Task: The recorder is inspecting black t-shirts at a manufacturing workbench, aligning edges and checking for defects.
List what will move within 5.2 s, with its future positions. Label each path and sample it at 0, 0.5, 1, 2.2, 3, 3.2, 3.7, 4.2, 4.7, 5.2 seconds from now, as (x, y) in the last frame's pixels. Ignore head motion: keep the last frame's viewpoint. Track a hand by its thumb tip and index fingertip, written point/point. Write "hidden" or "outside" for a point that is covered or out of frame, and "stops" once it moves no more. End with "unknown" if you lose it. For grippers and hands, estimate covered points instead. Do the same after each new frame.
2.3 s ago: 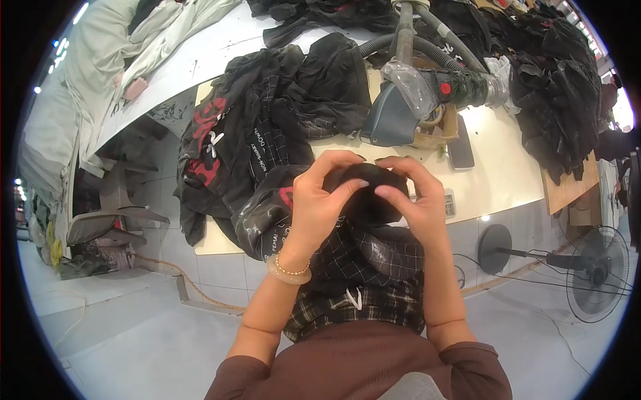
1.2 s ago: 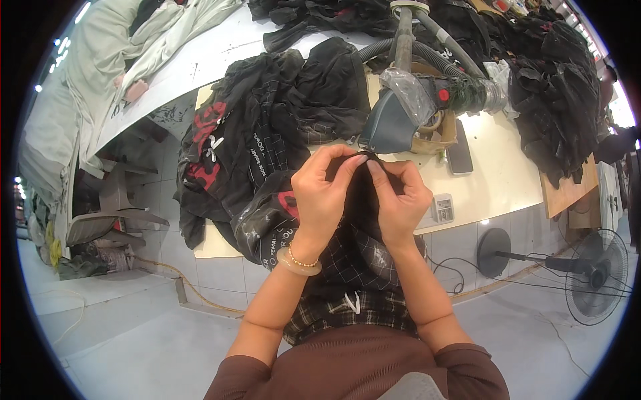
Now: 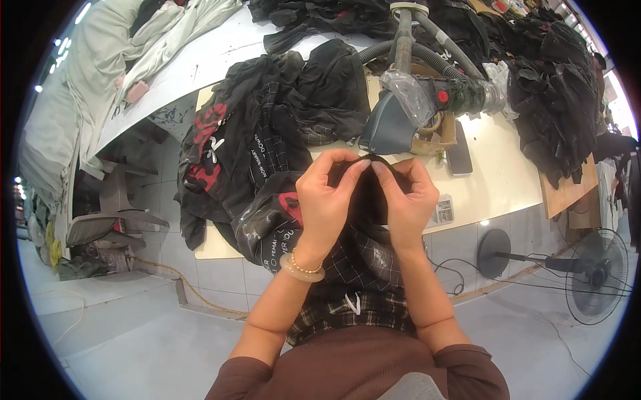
black t-shirt with red and white print: (351, 225) (348, 230) (348, 225) (357, 224) (346, 227) (346, 227) (349, 227) (350, 225) (347, 229) (336, 225)
left hand: (362, 164)/(353, 160) (354, 194)/(346, 188) (350, 169)/(337, 171) (354, 168)/(342, 170) (351, 176)/(366, 182) (358, 171)/(370, 184) (357, 163)/(362, 175) (347, 154)/(366, 157) (363, 194)/(364, 184) (413, 264)/(420, 243)
right hand: (381, 165)/(390, 172) (390, 192)/(399, 189) (389, 175)/(406, 176) (388, 163)/(407, 171) (374, 190)/(382, 189) (392, 188)/(400, 184) (378, 179)/(379, 178) (376, 162)/(369, 168) (390, 188)/(400, 183) (444, 184)/(434, 183)

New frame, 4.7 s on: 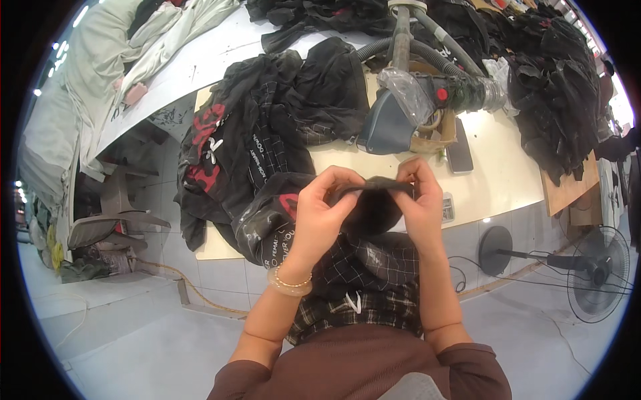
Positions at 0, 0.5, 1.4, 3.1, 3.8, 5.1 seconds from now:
black t-shirt with red and white print: (346, 230) (335, 225) (347, 237) (348, 249) (359, 250) (355, 233)
left hand: (362, 195)/(362, 184) (412, 264)/(420, 243) (326, 271)/(325, 239) (366, 234)/(361, 225) (362, 225)/(361, 218) (360, 160)/(353, 154)
right hand: (389, 188)/(399, 183) (443, 184)/(433, 182) (452, 212)/(442, 202) (379, 211)/(384, 214) (371, 216)/(375, 214) (371, 174)/(383, 172)

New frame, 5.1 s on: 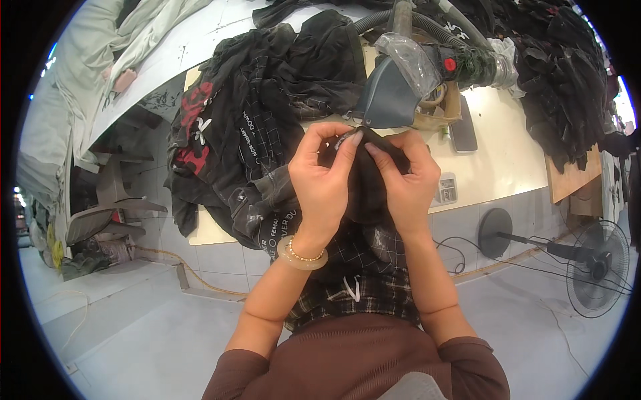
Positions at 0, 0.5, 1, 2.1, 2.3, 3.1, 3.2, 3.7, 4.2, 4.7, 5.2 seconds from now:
black t-shirt with red and white print: (353, 215) (351, 215) (339, 207) (348, 207) (340, 211) (354, 210) (351, 209) (354, 217) (356, 213) (362, 214) (361, 209)
left hand: (358, 136)/(351, 129) (357, 141)/(348, 134) (258, 199)/(258, 197) (279, 201)/(269, 205) (296, 208)/(290, 205) (315, 214)/(298, 149) (314, 211)/(295, 142) (330, 204)/(314, 136) (351, 189)/(343, 172) (365, 174)/(363, 164) (362, 148)/(367, 135)
right hand: (371, 151)/(384, 149) (374, 153)/(387, 152) (419, 191)/(421, 200) (471, 140)/(477, 156) (472, 143)/(475, 156) (459, 151)/(460, 157) (450, 157)/(452, 157) (353, 195)/(358, 181) (384, 149)/(387, 162) (415, 141)/(407, 165) (424, 148)/(415, 167)

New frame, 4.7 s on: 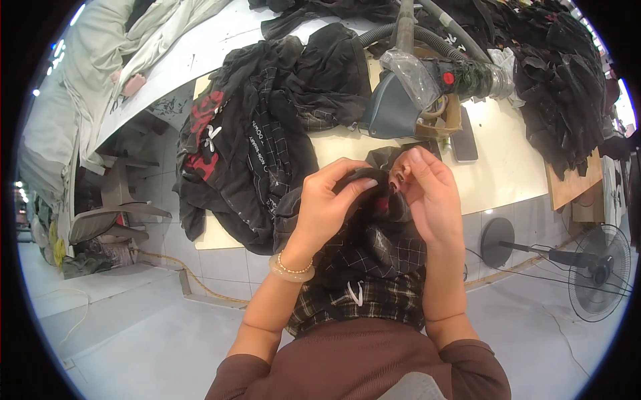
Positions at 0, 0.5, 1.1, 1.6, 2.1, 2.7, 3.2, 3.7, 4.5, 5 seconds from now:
black t-shirt with red and white print: (366, 220) (365, 215) (367, 214) (367, 211) (369, 210) (369, 213) (367, 234) (366, 233) (371, 227) (367, 220)
left hand: (368, 182)/(367, 172) (366, 157)/(370, 145) (367, 160)/(363, 154) (364, 153)/(351, 154) (361, 149)/(353, 149) (354, 209)/(346, 165) (327, 195)/(334, 201) (343, 189)/(344, 173) (381, 195)/(380, 175) (366, 162)/(365, 153)
right hand: (416, 150)/(408, 173) (424, 157)/(415, 175) (388, 164)/(389, 157) (375, 170)/(387, 172) (371, 171)/(385, 175) (372, 194)/(383, 181) (406, 197)/(396, 203) (388, 196)/(389, 176) (408, 153)/(404, 156) (377, 177)/(382, 168)

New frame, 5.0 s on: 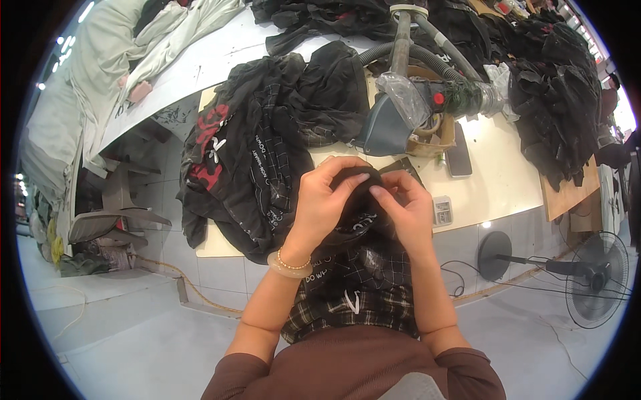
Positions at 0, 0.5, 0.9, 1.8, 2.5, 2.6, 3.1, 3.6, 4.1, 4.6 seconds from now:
black t-shirt with red and white print: (363, 232) (361, 229) (360, 229) (358, 230) (363, 234) (363, 234) (382, 235) (380, 240) (377, 240) (367, 233)
left hand: (363, 177)/(362, 168) (360, 163)/(355, 156) (359, 162)/(354, 157) (339, 227)/(333, 226) (302, 211)/(323, 208) (290, 203)/(310, 203) (312, 186)/(370, 197) (313, 177)/(370, 183) (380, 224)/(374, 197) (359, 184)/(359, 175)
right hand: (373, 191)/(378, 183) (367, 187)/(377, 189) (367, 186)/(379, 188) (365, 262)/(374, 257) (412, 233)/(402, 227) (412, 232)/(406, 230) (417, 209)/(413, 201) (379, 217)/(380, 201) (387, 182)/(394, 181) (369, 188)/(377, 185)

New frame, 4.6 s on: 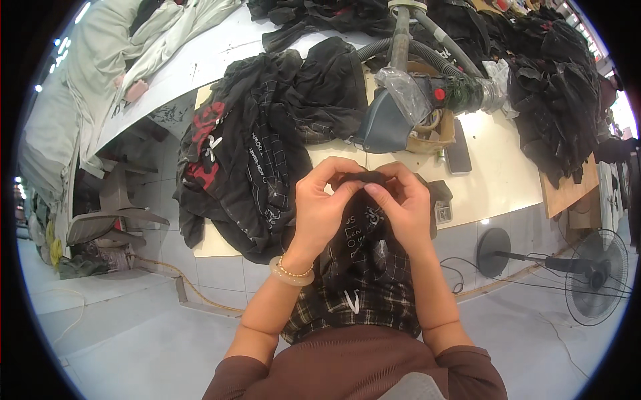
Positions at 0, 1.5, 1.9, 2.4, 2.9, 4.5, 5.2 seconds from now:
black t-shirt with red and white print: (366, 232) (359, 226) (358, 226) (358, 226) (357, 227) (360, 224) (346, 225)
left hand: (357, 181)/(357, 173) (359, 163)/(348, 162) (359, 164)/(348, 164) (360, 162)/(350, 163) (355, 170)/(343, 158) (398, 268)/(400, 254) (216, 206)/(213, 195)
right hand: (367, 186)/(376, 182) (369, 168)/(378, 179) (369, 171)/(379, 184) (369, 171)/(379, 184) (366, 172)/(378, 176) (397, 212)/(392, 212) (442, 191)/(424, 187)

